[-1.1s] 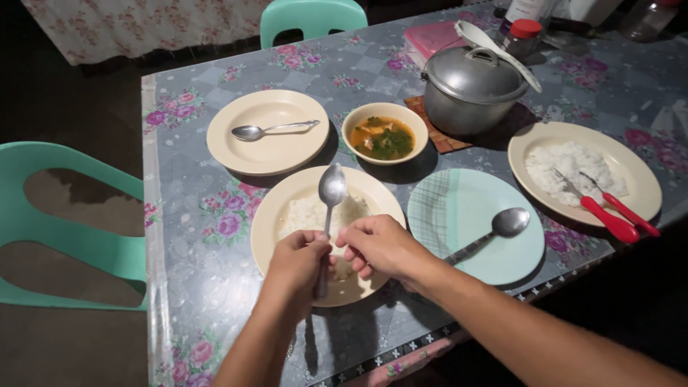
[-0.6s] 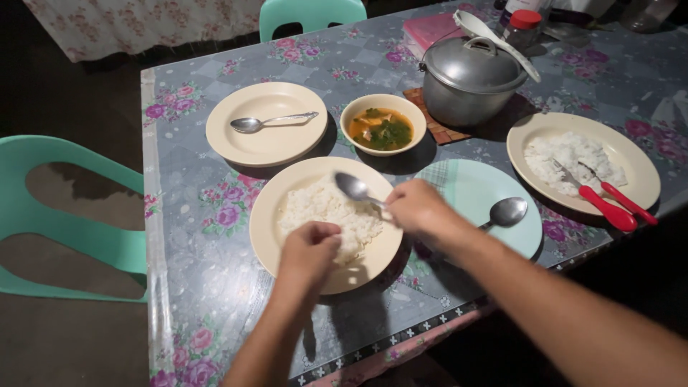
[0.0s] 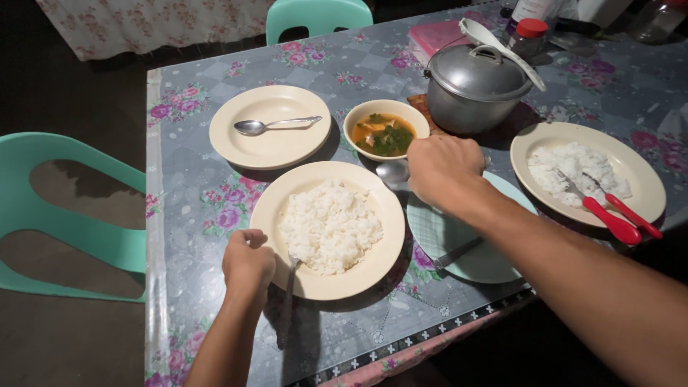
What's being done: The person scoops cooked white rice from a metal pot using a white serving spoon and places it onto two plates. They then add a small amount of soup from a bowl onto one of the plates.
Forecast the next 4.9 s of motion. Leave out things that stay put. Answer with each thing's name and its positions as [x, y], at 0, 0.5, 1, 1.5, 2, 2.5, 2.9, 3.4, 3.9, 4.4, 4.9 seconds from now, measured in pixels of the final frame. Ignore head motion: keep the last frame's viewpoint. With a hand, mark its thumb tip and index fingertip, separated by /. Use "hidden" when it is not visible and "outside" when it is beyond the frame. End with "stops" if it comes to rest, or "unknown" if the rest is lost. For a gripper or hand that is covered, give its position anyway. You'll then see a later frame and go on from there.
metal spoon: [404, 173] [408, 145] [397, 149] [387, 146] [404, 144] [380, 137] [404, 141] [379, 148] [403, 133] [409, 135] [397, 136]
cream plate of rice: [327, 230] [332, 217] [331, 213] [336, 210] stops
left hand: [262, 253]/[256, 234] [272, 248]/[267, 231] [270, 241]/[265, 223] [275, 237]/[270, 219] [277, 230]/[269, 215] stops
right hand: [423, 176]/[427, 170] [442, 154]/[426, 148] [428, 153]/[414, 146] [418, 147]/[409, 141] [438, 150]/[419, 143] [423, 135]/[405, 129] [439, 148]/[421, 140] [421, 153]/[403, 144] [445, 147]/[426, 134] [439, 154]/[431, 149] [414, 151]/[409, 143]

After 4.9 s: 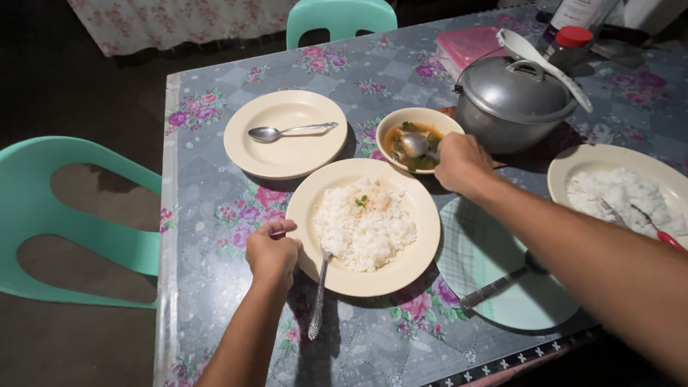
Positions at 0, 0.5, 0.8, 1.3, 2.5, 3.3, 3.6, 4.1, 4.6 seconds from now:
metal spoon: [428, 153] [422, 159] [428, 153] [436, 151] [429, 154] [433, 160] [430, 163] [414, 174] [436, 156]
right hand: [446, 169]/[440, 160] [446, 165]/[437, 165] [456, 165]/[448, 157] [474, 169]/[461, 158] [465, 163]/[455, 158] [462, 164]/[453, 160] [457, 164]/[447, 162] [447, 184]/[440, 175] [464, 166]/[455, 158]

